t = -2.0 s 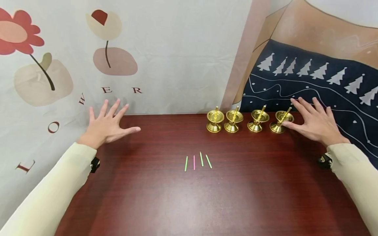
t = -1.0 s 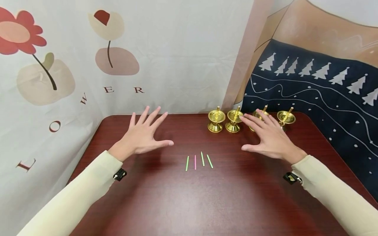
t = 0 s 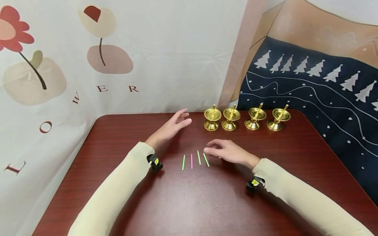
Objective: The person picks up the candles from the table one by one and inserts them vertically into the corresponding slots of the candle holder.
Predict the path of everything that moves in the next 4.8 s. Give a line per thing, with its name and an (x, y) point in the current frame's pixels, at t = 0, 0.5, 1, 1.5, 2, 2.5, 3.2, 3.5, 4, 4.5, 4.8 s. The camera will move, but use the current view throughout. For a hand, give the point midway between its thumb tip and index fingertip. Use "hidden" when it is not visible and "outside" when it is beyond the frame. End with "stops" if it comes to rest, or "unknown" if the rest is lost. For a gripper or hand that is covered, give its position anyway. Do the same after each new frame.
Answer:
gold candle holder: (212, 119) (212, 119) (212, 119) (212, 118) (208, 121) (203, 122) (202, 123) stops
thin green candle: (206, 159) (206, 159) (206, 159) (207, 159) (209, 157) (213, 134) (205, 105) (205, 105) (203, 105) stops
left hand: (184, 115) (198, 112) (208, 112) (210, 113) (207, 115) (201, 118) (200, 118) stops
right hand: (201, 149) (199, 157) (200, 159) (202, 160) (203, 157) (209, 133) (201, 102) (201, 103) (199, 104) (198, 106) (205, 108)

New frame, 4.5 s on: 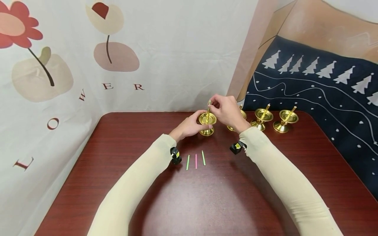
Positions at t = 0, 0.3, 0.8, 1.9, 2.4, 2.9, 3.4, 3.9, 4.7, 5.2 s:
gold candle holder: (207, 123) (205, 123) (194, 122) (186, 123) stops
gold candle holder: (232, 125) (232, 125) (232, 125) (225, 124) (213, 126) stops
thin green candle: (209, 106) (207, 105) (194, 104) (186, 105) stops
thin green candle: (204, 158) (204, 158) (204, 158) (204, 158) (204, 158) (204, 158) (204, 158) (211, 157) (223, 140) (224, 116)
left hand: (205, 118) (202, 119) (191, 118) (178, 129) (199, 133) (205, 126) (204, 120) stops
right hand: (204, 105) (211, 108) (238, 111) (222, 120) (211, 121) (208, 145) (197, 157) (207, 158) (217, 137) (219, 114)

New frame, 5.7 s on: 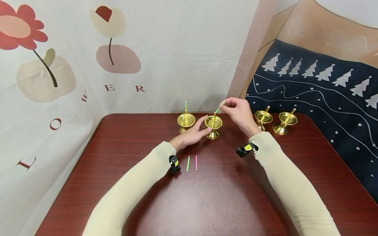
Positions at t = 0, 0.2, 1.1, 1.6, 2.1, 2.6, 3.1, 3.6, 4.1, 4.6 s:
gold candle holder: (263, 119) (263, 119) (263, 119) (263, 119) (263, 119) (262, 121) (253, 123) (237, 130) (226, 137) (227, 133)
left hand: (204, 122) (205, 122) (205, 122) (204, 121) (203, 118) (201, 120) (202, 127) (208, 132) (216, 131) (217, 130)
right hand: (215, 107) (214, 107) (212, 107) (224, 112) (265, 112) (263, 114) (252, 117) (235, 124) (223, 130) (211, 148)

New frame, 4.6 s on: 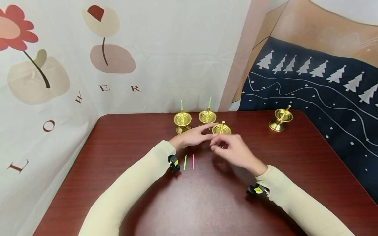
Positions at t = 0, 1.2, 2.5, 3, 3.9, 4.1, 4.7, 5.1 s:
thin pink candle: (193, 161) (208, 159) (228, 117) stops
right hand: (207, 146) (203, 160) (224, 112) (224, 113) (222, 116) stops

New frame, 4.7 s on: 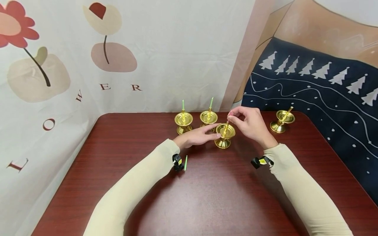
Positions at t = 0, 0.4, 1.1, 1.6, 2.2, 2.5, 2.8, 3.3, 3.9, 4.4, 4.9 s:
gold candle holder: (224, 135) (224, 135) (224, 136) (226, 129) (229, 122) stops
gold candle holder: (283, 121) (283, 121) (283, 121) (283, 121) (283, 121) (283, 121) (283, 121) (283, 121) (281, 122) (270, 126) (256, 131)
thin pink candle: (229, 119) (229, 119) (230, 117) (232, 113) (235, 103) stops
thin green candle: (186, 163) (186, 163) (186, 163) (186, 163) (186, 163) (186, 163) (186, 163) (186, 163) (189, 162) (190, 158) (196, 155)
left hand: (217, 130) (217, 130) (215, 131) (211, 134) (192, 143) (185, 146) (178, 157) (181, 165) (180, 165) (179, 162) (185, 159)
right hand: (224, 117) (223, 118) (218, 128) (221, 124) (228, 114) (252, 113) (289, 112) (286, 113) (279, 115) (268, 120) (253, 125)

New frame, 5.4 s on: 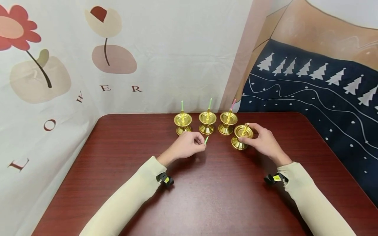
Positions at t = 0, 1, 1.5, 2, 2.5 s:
gold candle holder: (242, 136) (223, 144) stops
thin green candle: (206, 142) (227, 124) stops
left hand: (199, 147) (222, 127) (223, 127) stops
right hand: (238, 132) (218, 139) stops

